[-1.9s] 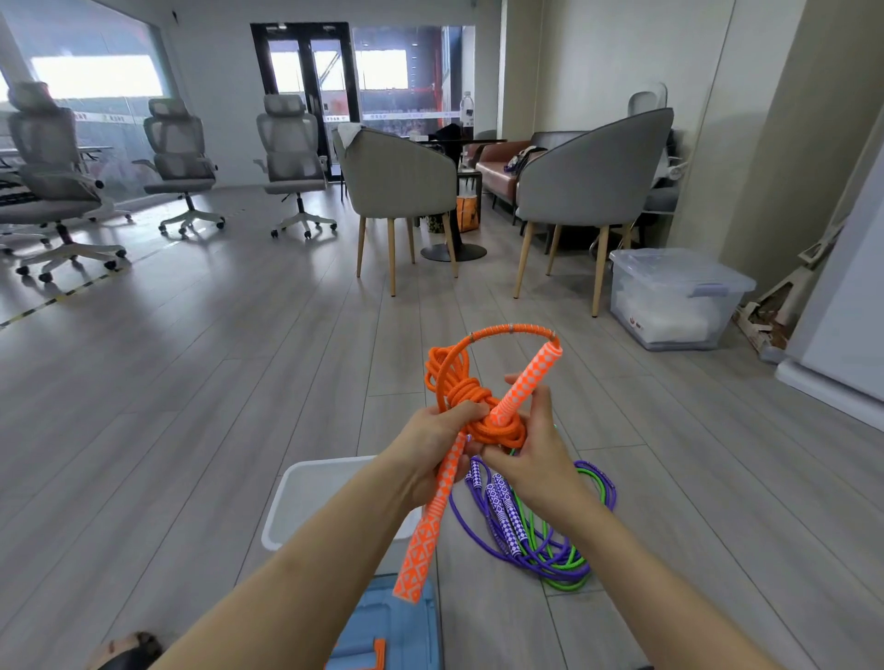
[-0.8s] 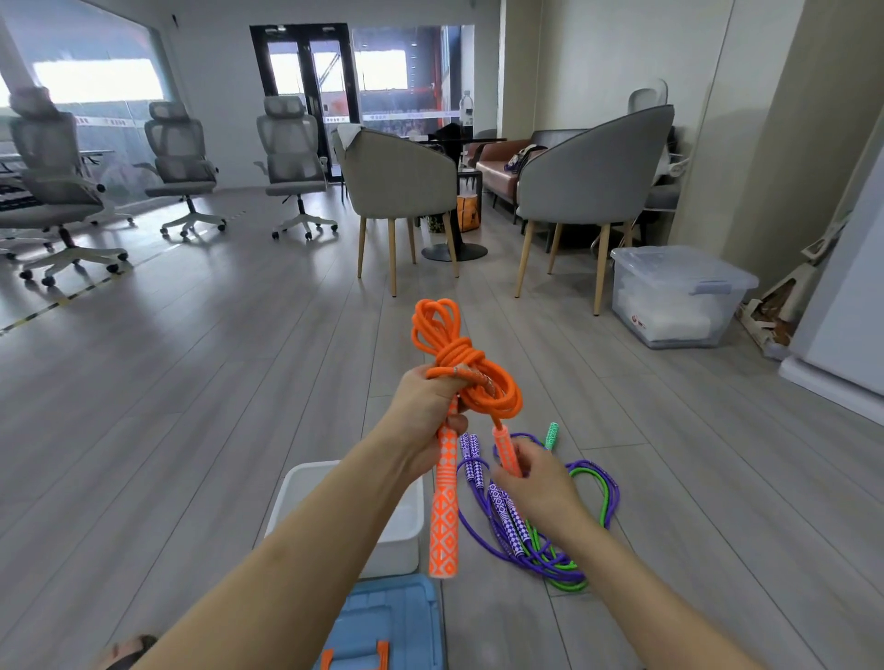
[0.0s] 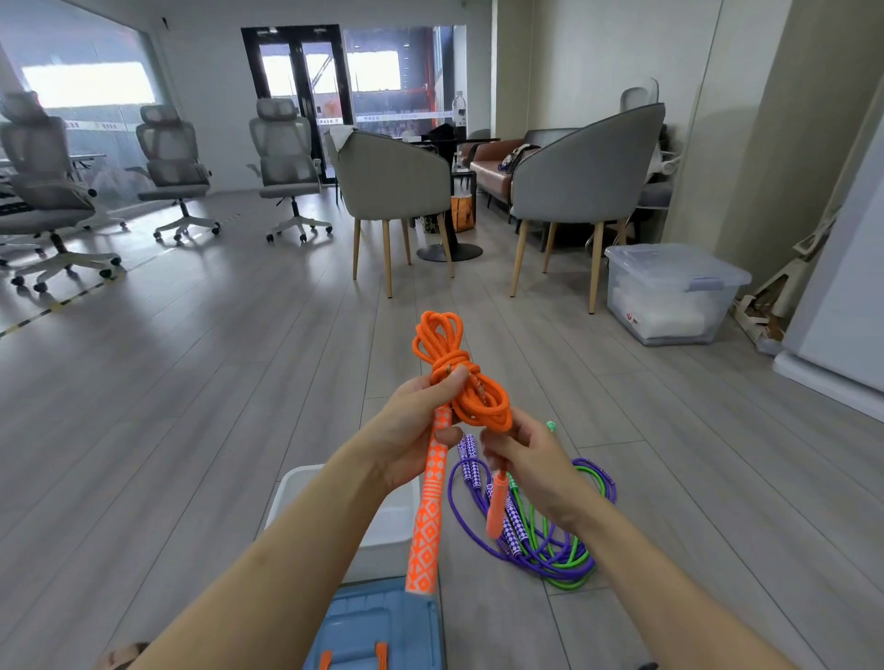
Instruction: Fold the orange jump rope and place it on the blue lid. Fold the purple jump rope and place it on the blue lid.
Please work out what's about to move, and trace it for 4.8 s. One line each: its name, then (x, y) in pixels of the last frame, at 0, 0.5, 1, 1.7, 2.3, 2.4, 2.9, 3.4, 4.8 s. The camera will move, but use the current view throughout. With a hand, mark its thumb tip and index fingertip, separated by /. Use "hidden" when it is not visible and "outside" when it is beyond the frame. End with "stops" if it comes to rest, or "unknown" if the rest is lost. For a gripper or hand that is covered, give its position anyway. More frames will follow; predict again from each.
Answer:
orange jump rope: (460, 380) (460, 399) (489, 427) (505, 442) (473, 456) (462, 467) (388, 509) (330, 588) outside
left hand: (469, 372)/(482, 381) (480, 396)/(473, 387) (493, 404)/(506, 402) (509, 426)/(522, 428) (480, 461)/(479, 461) (470, 463)/(480, 457) (364, 483)/(380, 505) (296, 580)/(297, 564) outside/(294, 646)
right hand: (481, 432)/(473, 426) (494, 412)/(479, 401) (502, 362)/(487, 364) (509, 364)/(509, 373) (488, 385)/(492, 397) (468, 393)/(475, 398) (378, 478)/(373, 473) (323, 542)/(320, 550) (367, 626)/(372, 615)

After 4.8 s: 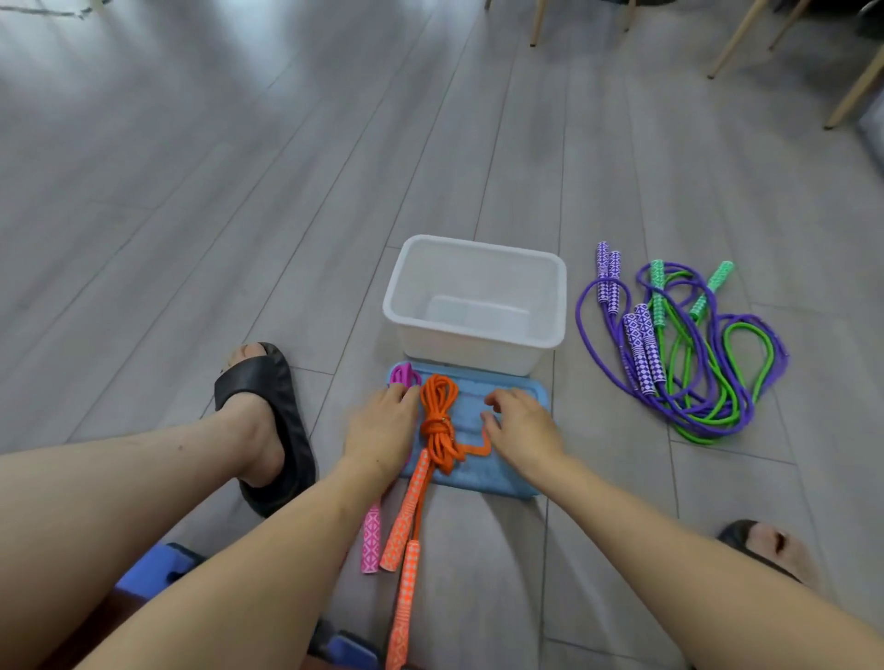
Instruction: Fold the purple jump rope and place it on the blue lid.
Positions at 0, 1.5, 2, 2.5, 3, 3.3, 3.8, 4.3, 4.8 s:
purple jump rope: (680, 356) (761, 344) (749, 197) (841, 157) (803, 207) (706, 129) (760, 190) (750, 213) (794, 251)
left hand: (409, 424)/(412, 405) (766, 276)/(776, 279) (725, 148)/(761, 173) (829, 163)/(838, 163) (805, 195)/(823, 201) (683, 117)/(714, 128) (757, 159)/(786, 183) (765, 175)/(777, 216) (821, 227)/(809, 264)
right hand: (487, 412)/(490, 403) (822, 257)/(793, 257) outside outside (841, 226)/(832, 202) (791, 286)/(803, 281) (798, 264)/(790, 244) (851, 260)/(864, 264) (836, 248)/(840, 241)

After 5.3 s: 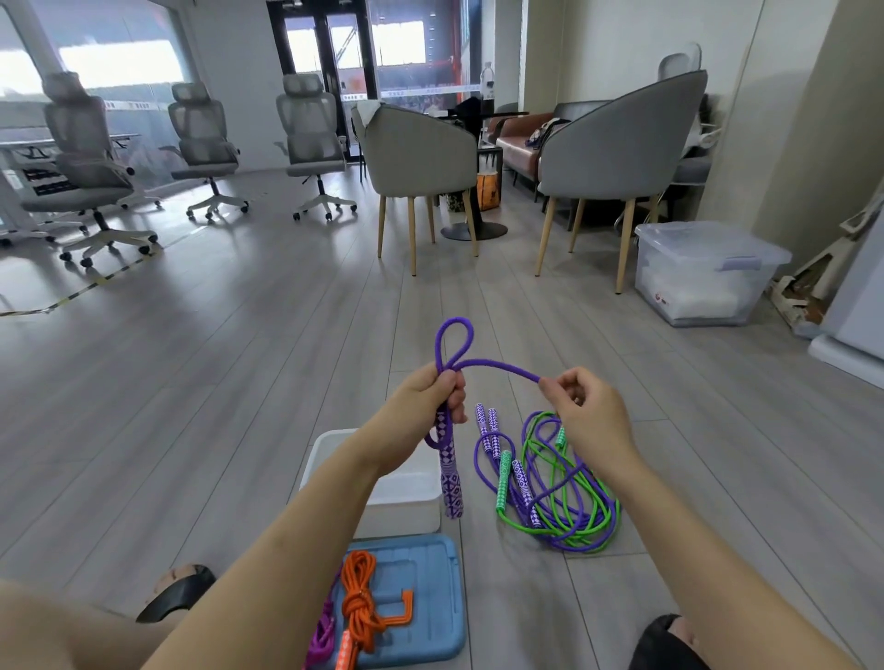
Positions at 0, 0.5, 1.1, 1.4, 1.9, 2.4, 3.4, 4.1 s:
purple jump rope: (449, 380) (472, 387) (406, 371) (382, 363) (469, 396) (480, 394) (464, 379) (384, 374)
left hand: (453, 375)/(464, 389) (471, 385)/(493, 389) (404, 355)/(419, 361) (381, 341)/(395, 355) (470, 381)/(481, 408) (479, 386)/(490, 407) (470, 373)/(487, 379) (381, 353)/(391, 361)
right hand: (544, 378)/(551, 395) (505, 392)/(487, 367) (458, 436)/(448, 432) (483, 417)/(478, 419) (478, 417)/(478, 404) (500, 398)/(504, 396) (504, 381)/(495, 363) (444, 446)/(432, 441)

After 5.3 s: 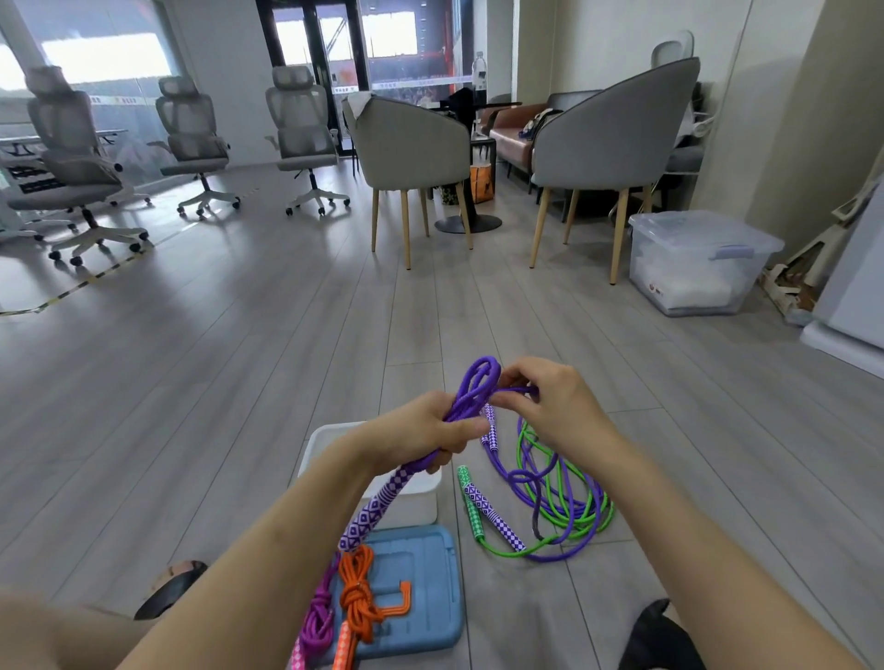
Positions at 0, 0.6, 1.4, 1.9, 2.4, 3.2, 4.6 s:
purple jump rope: (467, 403) (432, 377) (448, 379) (392, 364) (373, 342) (462, 385) (428, 392)
left hand: (486, 423)/(470, 429) (451, 378)/(443, 390) (458, 362)/(470, 388) (382, 341)/(402, 355) (373, 313)/(390, 335) (467, 370)/(490, 391) (440, 382)/(450, 407)
right hand: (489, 398)/(500, 392) (542, 372)/(562, 402) (474, 392)/(455, 379) (445, 424)/(442, 422) (475, 394)/(470, 403) (480, 388)/(483, 389) (493, 389)/(483, 378)

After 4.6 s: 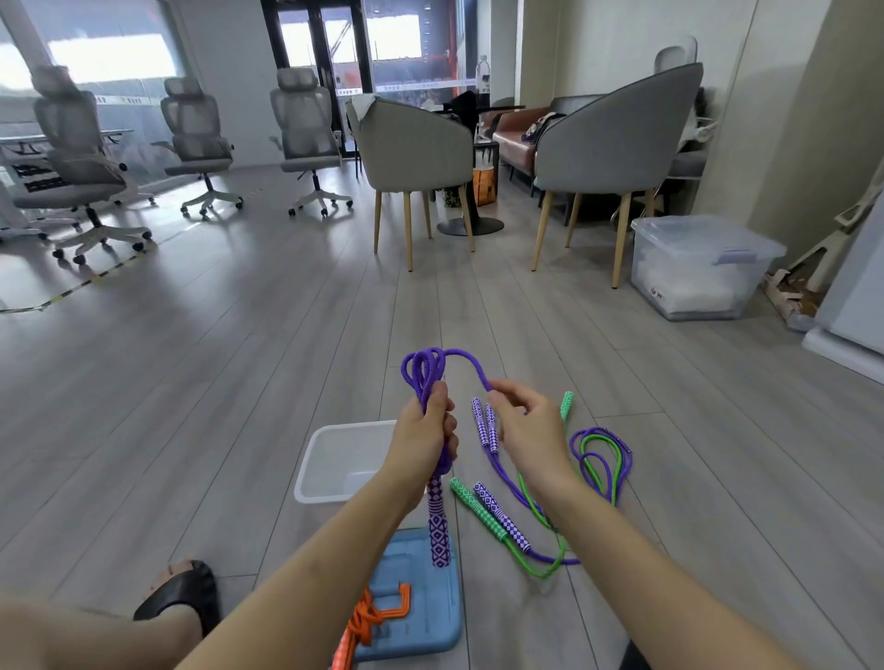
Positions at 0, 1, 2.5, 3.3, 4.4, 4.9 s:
purple jump rope: (430, 394) (337, 361) (470, 398) (452, 404) (494, 465) (470, 389)
left hand: (442, 384)/(452, 409) (334, 329)/(351, 353) (497, 401)/(489, 415) (462, 430)/(452, 406) (494, 472)/(479, 453) (465, 391)/(458, 392)
right hand: (495, 391)/(485, 380) (455, 449)/(447, 449) (500, 403)/(502, 412) (470, 414)/(465, 425) (483, 430)/(502, 449) (482, 398)/(482, 408)

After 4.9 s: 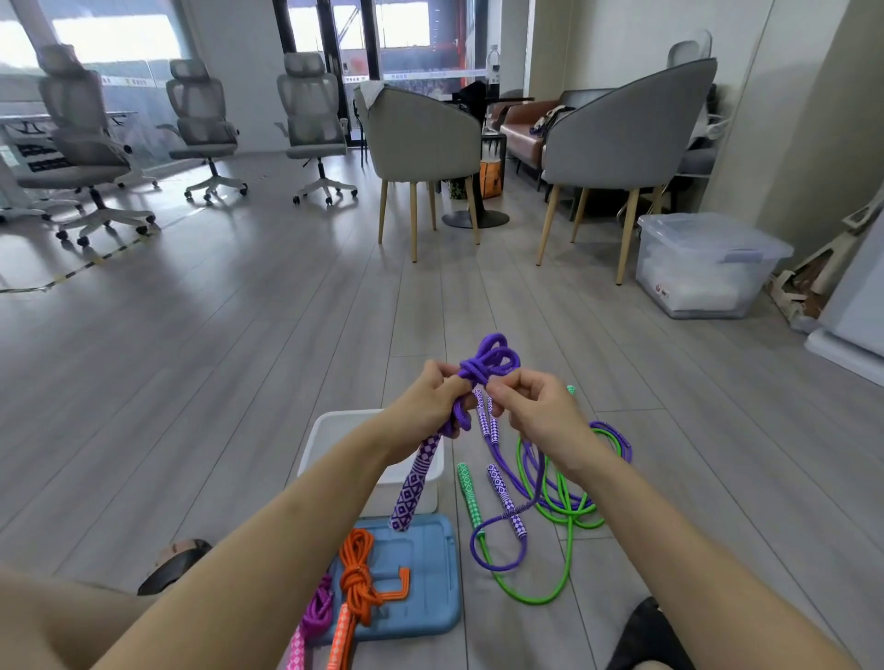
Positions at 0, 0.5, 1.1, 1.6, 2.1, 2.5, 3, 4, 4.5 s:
purple jump rope: (477, 376) (508, 450) (470, 394) (506, 421) (504, 469) (467, 360) (485, 324) (485, 394) (492, 326)
left hand: (472, 378)/(465, 379) (496, 455)/(492, 444) (468, 408)/(452, 399) (490, 424)/(489, 417) (486, 466)/(485, 455) (457, 372)/(452, 373) (473, 335)/(488, 343) (477, 401)/(473, 406) (482, 336)/(494, 346)
right hand: (489, 385)/(489, 395) (511, 430)/(522, 438) (482, 405)/(480, 417) (525, 427)/(526, 431) (506, 433)/(523, 443) (507, 372)/(502, 386) (522, 358)/(524, 386) (499, 383)/(498, 401) (516, 382)/(515, 404)

